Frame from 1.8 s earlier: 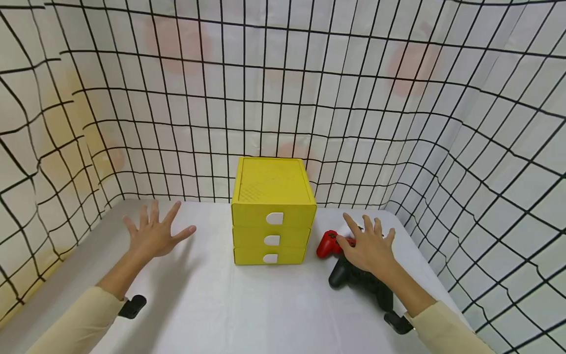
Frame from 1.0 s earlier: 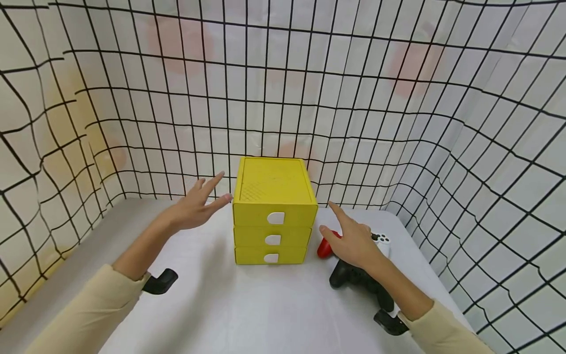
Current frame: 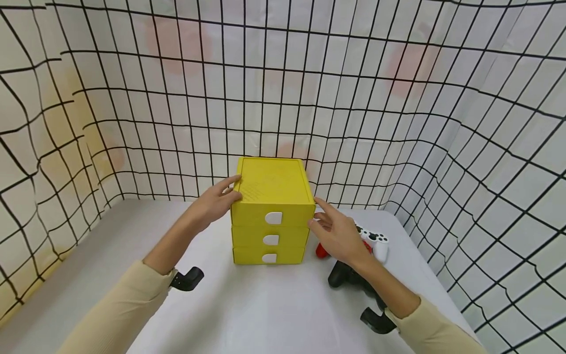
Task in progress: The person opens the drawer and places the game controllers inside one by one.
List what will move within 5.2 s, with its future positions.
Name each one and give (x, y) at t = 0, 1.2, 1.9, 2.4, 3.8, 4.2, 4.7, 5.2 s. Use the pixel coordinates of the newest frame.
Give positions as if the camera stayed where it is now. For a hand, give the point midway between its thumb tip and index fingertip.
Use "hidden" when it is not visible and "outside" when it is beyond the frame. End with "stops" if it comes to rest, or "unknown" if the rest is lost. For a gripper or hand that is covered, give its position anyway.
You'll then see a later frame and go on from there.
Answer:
top yellow drawer with white tab: (272, 215) (272, 215) (272, 215) (271, 215) (270, 235) (270, 250) stops
right hand: (315, 208) (290, 234) (279, 249) (282, 221) (283, 242) (285, 260) (286, 265) (314, 233)

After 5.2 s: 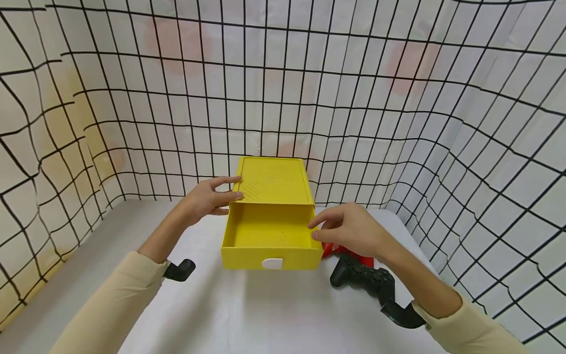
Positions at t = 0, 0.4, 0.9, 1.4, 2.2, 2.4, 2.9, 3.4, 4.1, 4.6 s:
black game controller: (363, 277) (363, 277) (363, 277) (363, 277) (360, 276) (360, 276) (365, 267) (367, 229) (340, 198) (305, 202)
right hand: (315, 233) (340, 230) (367, 256) (374, 272) (372, 276) (373, 276) (378, 266) (381, 231) (353, 200) (318, 203)

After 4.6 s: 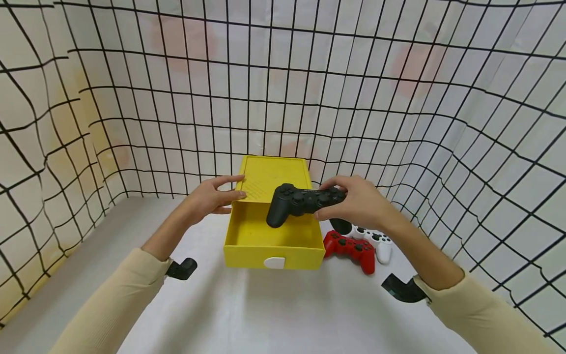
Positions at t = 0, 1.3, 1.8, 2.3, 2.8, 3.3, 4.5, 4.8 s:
black game controller: (309, 203) (276, 226) stops
right hand: (320, 204) (285, 226) (282, 228) (284, 233) (286, 229) (305, 223) (312, 226) (311, 224)

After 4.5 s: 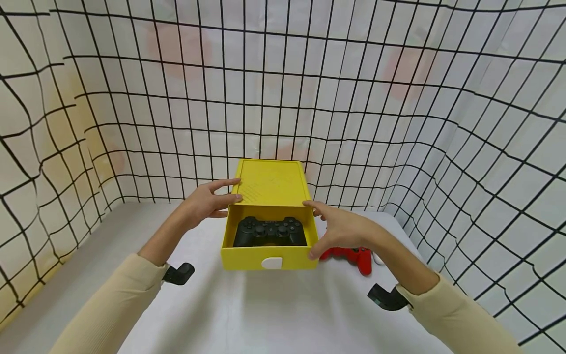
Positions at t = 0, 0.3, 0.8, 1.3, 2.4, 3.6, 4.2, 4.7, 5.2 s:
top yellow drawer with white tab: (272, 255) (271, 251) (271, 235) (271, 221) (271, 217) stops
middle yellow drawer with white tab: hidden hidden hidden (268, 240) (268, 240) (268, 239) (269, 254) (269, 272) (270, 276)
right hand: (308, 227) (308, 225) (307, 217) (305, 211) (305, 210) (277, 240) (279, 258) (282, 278) (282, 285)

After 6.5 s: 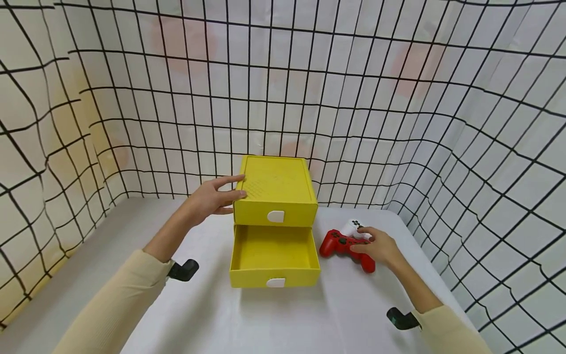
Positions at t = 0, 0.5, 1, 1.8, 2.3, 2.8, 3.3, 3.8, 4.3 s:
red game controller: (348, 246) (347, 245) (348, 246) (347, 241) (351, 231) (352, 231) (328, 238) (303, 240) (282, 243)
right hand: (358, 239) (359, 243) (358, 245) (359, 243) (361, 234) (361, 231) (337, 237) (313, 240) (292, 242)

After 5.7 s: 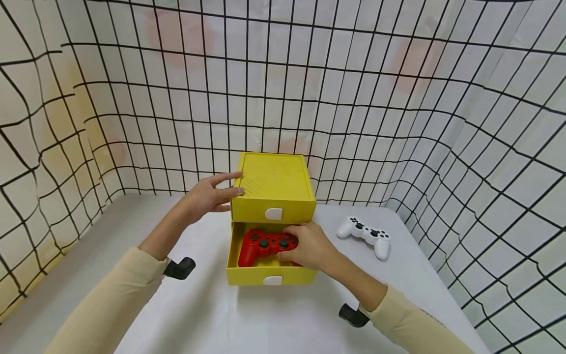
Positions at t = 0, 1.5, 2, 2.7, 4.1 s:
middle yellow drawer with white tab: (272, 272) (272, 272) (270, 270) (271, 254) (271, 237)
right hand: (284, 244) (311, 246) (308, 244) (307, 236) (306, 226)

